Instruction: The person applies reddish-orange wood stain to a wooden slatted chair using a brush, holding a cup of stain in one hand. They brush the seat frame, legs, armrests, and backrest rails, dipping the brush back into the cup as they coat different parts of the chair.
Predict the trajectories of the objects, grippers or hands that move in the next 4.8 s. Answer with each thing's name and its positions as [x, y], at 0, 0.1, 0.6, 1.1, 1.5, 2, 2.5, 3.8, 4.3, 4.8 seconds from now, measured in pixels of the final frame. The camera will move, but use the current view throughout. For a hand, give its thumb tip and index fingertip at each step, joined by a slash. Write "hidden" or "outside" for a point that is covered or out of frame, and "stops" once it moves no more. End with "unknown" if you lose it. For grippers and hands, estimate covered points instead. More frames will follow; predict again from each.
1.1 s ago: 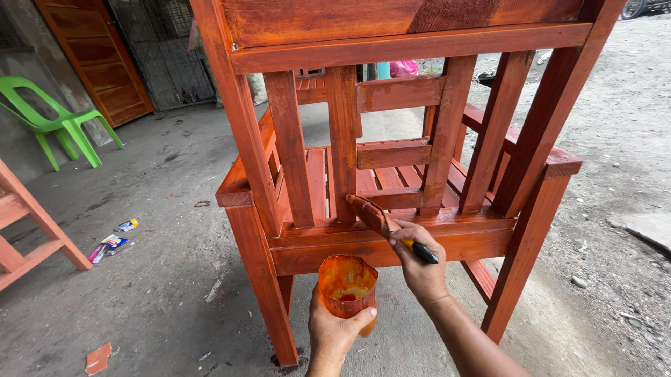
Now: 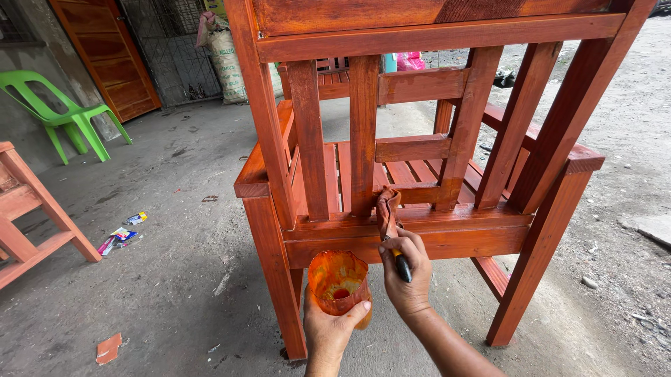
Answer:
orange-stained plastic cup: [340, 287] [345, 285] [330, 278] [401, 263] [391, 256] [396, 263] [413, 263] [371, 260] [379, 254] [352, 247]
paintbrush with black and yellow handle: [392, 232] [396, 232] [436, 218] [467, 218] [527, 145] [484, 226] [521, 207] [524, 166] [515, 175] [434, 205]
left hand: [367, 302]/[329, 274] [374, 302]/[337, 273] [358, 291]/[318, 272] [430, 284]/[389, 249] [421, 276]/[377, 244] [425, 286]/[384, 253] [441, 287]/[398, 250] [401, 280]/[361, 248] [408, 275]/[367, 244] [378, 266]/[341, 238]
right hand: [383, 247]/[387, 244] [388, 246]/[391, 244] [432, 230]/[435, 228] [472, 231]/[468, 226] [518, 158]/[519, 155] [488, 240]/[484, 239] [525, 218]/[521, 212] [518, 163]/[531, 163] [510, 178]/[517, 175] [437, 222]/[433, 216]

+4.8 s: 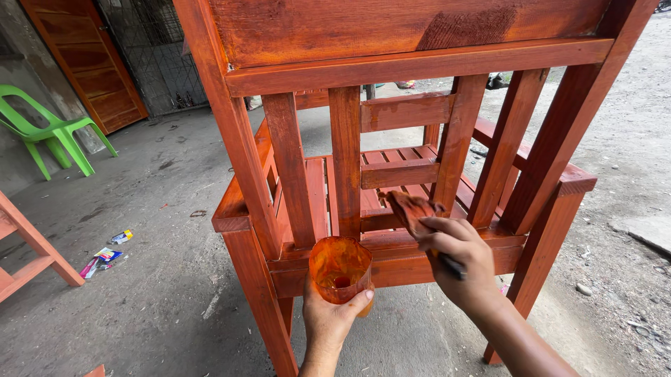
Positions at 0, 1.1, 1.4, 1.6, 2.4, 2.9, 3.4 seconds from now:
orange-stained plastic cup: [341, 272] [309, 282] [276, 289] [246, 268] [135, 160] [147, 65] [142, 93]
paintbrush with black and yellow handle: [424, 230] [370, 273] [369, 240] [372, 205] [306, 163] [637, 122] [438, 149]
left hand: [368, 292]/[329, 263] [341, 299]/[295, 269] [312, 308]/[265, 268] [288, 289]/[240, 246] [194, 176]/[121, 161] [219, 80]/[125, 66] [193, 119]/[129, 93]
right hand: [427, 248]/[422, 242] [377, 295]/[371, 288] [377, 258]/[365, 246] [382, 227]/[368, 213] [309, 178]/[314, 164] [621, 123]/[638, 124] [415, 163]/[430, 157]

